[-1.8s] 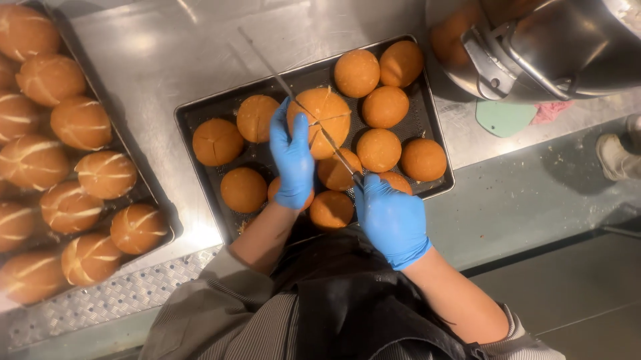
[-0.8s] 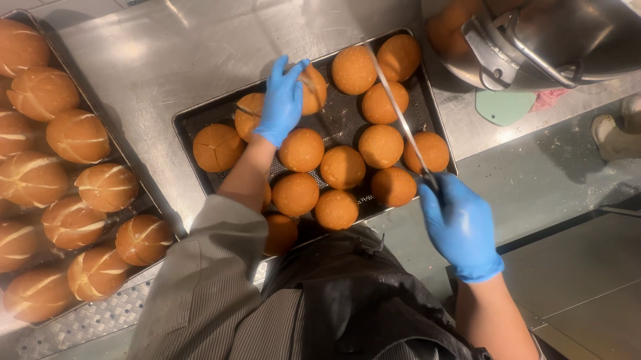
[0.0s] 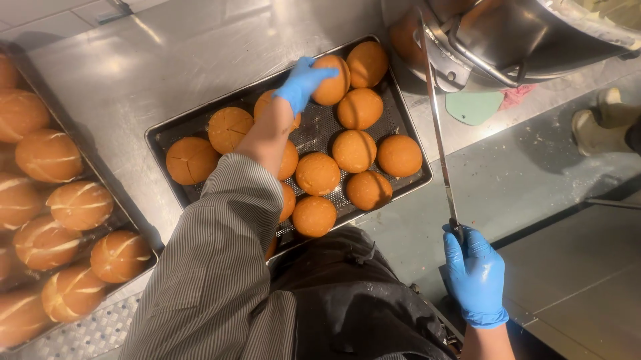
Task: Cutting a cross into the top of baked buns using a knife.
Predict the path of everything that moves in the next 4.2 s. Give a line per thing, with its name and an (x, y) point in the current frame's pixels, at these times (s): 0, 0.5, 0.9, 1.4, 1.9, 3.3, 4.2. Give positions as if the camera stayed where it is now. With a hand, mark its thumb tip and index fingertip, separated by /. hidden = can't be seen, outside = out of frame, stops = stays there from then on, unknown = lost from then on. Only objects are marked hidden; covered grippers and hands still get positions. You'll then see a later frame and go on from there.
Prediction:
long bread knife: (440, 140) (413, 136) (377, 188) (382, 189) (358, 194) (374, 201) (375, 200)
round baked bun: (329, 79) (352, 199) (388, 251) (410, 264) (402, 270) (393, 285) (404, 279)
left hand: (332, 67)/(318, 62) (293, 192)/(336, 144) (338, 249)/(365, 196) (369, 262)/(383, 204) (362, 266)/(380, 209) (334, 266)/(370, 212) (354, 266)/(370, 208)
right hand: (448, 237)/(452, 227) (454, 245)/(449, 231) (451, 271)/(447, 258) (449, 266)/(447, 260) (447, 271)/(444, 262) (460, 276)/(460, 266) (456, 277)/(456, 270)

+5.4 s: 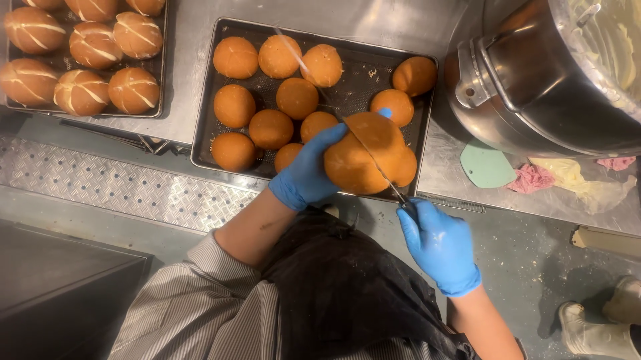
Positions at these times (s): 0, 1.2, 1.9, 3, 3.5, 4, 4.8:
long bread knife: (351, 130) (355, 117) (364, 87) (390, 108) (409, 101) (400, 130) (367, 74)
round baked bun: (364, 153) (344, 117) (374, 138) (352, 82) (372, 39) (349, 48) (349, 48)
round baked bun with dark spot: (415, 76) (415, 76) (415, 76) (415, 76) (415, 76) (379, 80) (353, 71)
left hand: (338, 125)/(375, 127) (310, 113)/(343, 70) (340, 122)/(380, 104) (346, 77)/(339, 57) (379, 24)/(391, 11) (400, 65)/(391, 66) (306, 43)/(372, 38)
right hand: (400, 213)/(412, 212) (384, 232)/(391, 227) (385, 212)/(389, 207) (397, 176)/(403, 171) (409, 188)/(415, 186) (392, 208)/(401, 205) (384, 204)/(388, 193)

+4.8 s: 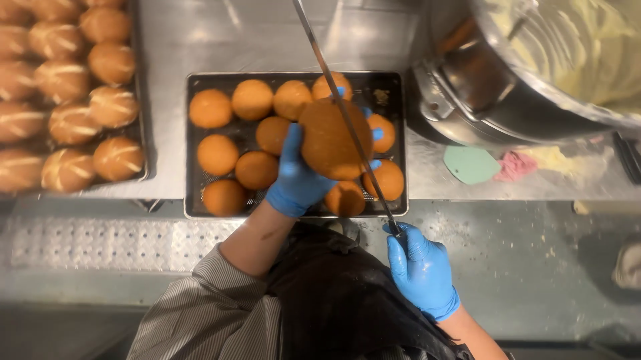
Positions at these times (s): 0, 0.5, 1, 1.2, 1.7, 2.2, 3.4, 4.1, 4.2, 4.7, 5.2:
long bread knife: (350, 124) (362, 127) (350, 126) (347, 119) (356, 130) (368, 144) (346, 150) (343, 138) (337, 139) (336, 141) (359, 141)
round baked bun with dark spot: (335, 138) (360, 164) (359, 161) (363, 162) (367, 167) (341, 170) (341, 167) (360, 175) (354, 176) (364, 186) (331, 167)
left hand: (291, 123)/(348, 101) (332, 155)/(366, 134) (328, 153)/(368, 125) (335, 152)/(372, 137) (352, 186)/(353, 145) (302, 166)/(341, 141) (300, 163)/(341, 125) (322, 163)/(361, 136) (317, 167)/(354, 136) (325, 183)/(359, 170) (275, 154)/(344, 147)
right hand: (388, 240)/(390, 229) (393, 242)/(393, 233) (394, 242)/(395, 235) (393, 248)/(392, 241) (398, 240)/(396, 234) (408, 252)/(411, 243) (404, 255)/(407, 248) (391, 241)/(395, 236) (391, 247)/(398, 244) (402, 244)/(400, 242) (409, 249)/(416, 239)

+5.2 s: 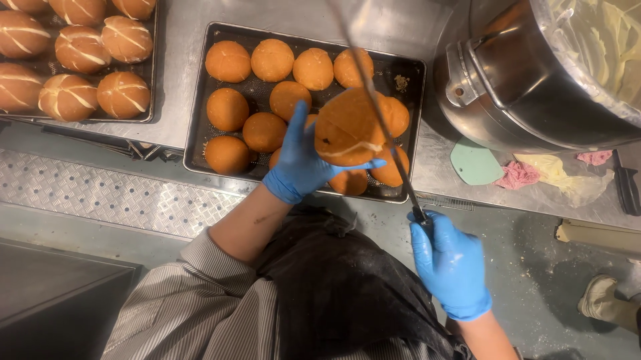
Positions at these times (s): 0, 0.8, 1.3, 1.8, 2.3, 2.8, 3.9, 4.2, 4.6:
long bread knife: (379, 112) (364, 112) (362, 118) (372, 105) (355, 96) (368, 84) (456, 112) (454, 114) (390, 101)
round baked bun with dark spot: (351, 127) (360, 128) (365, 136) (383, 149) (374, 138) (384, 122) (416, 87) (408, 69) (408, 69)
round baked bun: (227, 109) (227, 109) (227, 109) (227, 109) (227, 109) (227, 109) (227, 109) (227, 109) (242, 100)
left hand: (298, 101)/(368, 108) (323, 122)/(375, 87) (326, 135)/(381, 102) (347, 134)/(389, 113) (337, 121)/(382, 87) (375, 139)/(373, 105) (414, 82)/(418, 77) (317, 48)/(306, 18) (235, 84)/(225, 84)
right hand: (410, 227)/(419, 218) (392, 232)/(395, 222) (390, 234)/(395, 227) (386, 222)/(392, 218) (383, 224)/(390, 220) (389, 200)/(397, 198) (452, 191)/(461, 187) (457, 196)/(462, 191) (420, 196)/(427, 187)

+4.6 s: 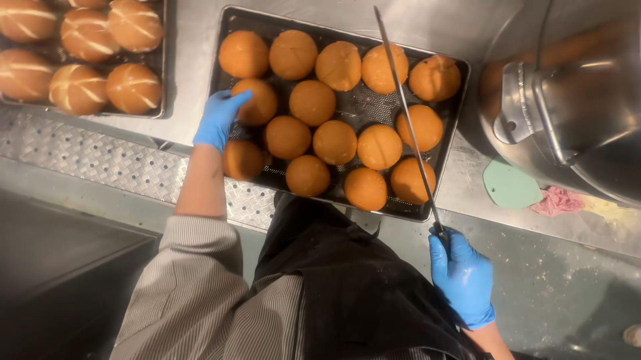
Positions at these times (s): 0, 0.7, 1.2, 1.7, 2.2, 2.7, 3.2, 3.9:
long bread knife: (412, 130) (405, 137) (406, 141) (361, 114) (403, 137) (405, 144) (399, 126) (390, 135)
round baked bun: (254, 102) (259, 84) (259, 79) (312, 138) (391, 174) (404, 180) (408, 182) (404, 191)
left hand: (247, 89)/(237, 86) (244, 78)/(256, 70) (236, 77)/(249, 67) (246, 140)/(305, 96) (357, 188)/(399, 138) (377, 193)/(412, 143) (383, 196)/(423, 145) (380, 225)/(402, 163)
right hand: (433, 238)/(441, 229) (420, 246)/(427, 238) (414, 242)/(421, 237) (389, 245)/(391, 229) (409, 264)/(413, 254) (414, 272)/(417, 264) (410, 272)/(414, 265) (417, 273)/(412, 269)

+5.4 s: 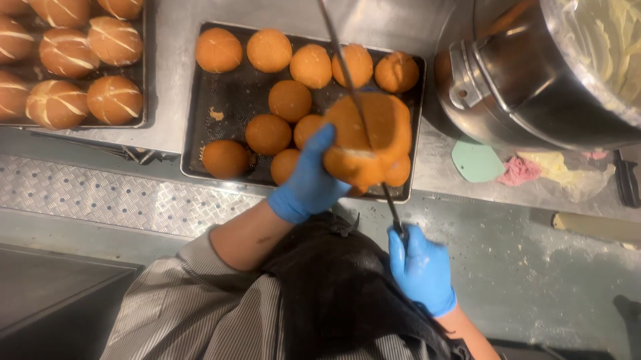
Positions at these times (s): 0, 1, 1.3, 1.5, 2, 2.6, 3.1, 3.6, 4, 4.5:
long bread knife: (362, 118) (354, 135) (391, 114) (375, 114) (355, 116) (370, 110) (368, 98) (330, 99) (254, 115) (300, 59)
round baked bun: (366, 139) (362, 145) (345, 123) (359, 128) (348, 115) (375, 142) (380, 149) (349, 135) (257, 120) (233, 88)
left hand: (327, 126)/(366, 109) (318, 111)/(371, 118) (304, 102)/(351, 86) (323, 109)/(360, 87) (316, 110)/(350, 80) (339, 129)/(374, 108) (346, 134)/(380, 117) (321, 137)/(342, 115) (242, 121)/(243, 109) (230, 74)/(222, 61)
right hand: (390, 238)/(396, 233) (398, 222)/(408, 222) (408, 229)/(415, 222) (394, 228)/(399, 219) (384, 230)/(391, 226) (385, 231)/(390, 224) (385, 216)/(392, 213) (374, 206)/(385, 205) (306, 185)/(323, 183) (312, 155)/(323, 153)

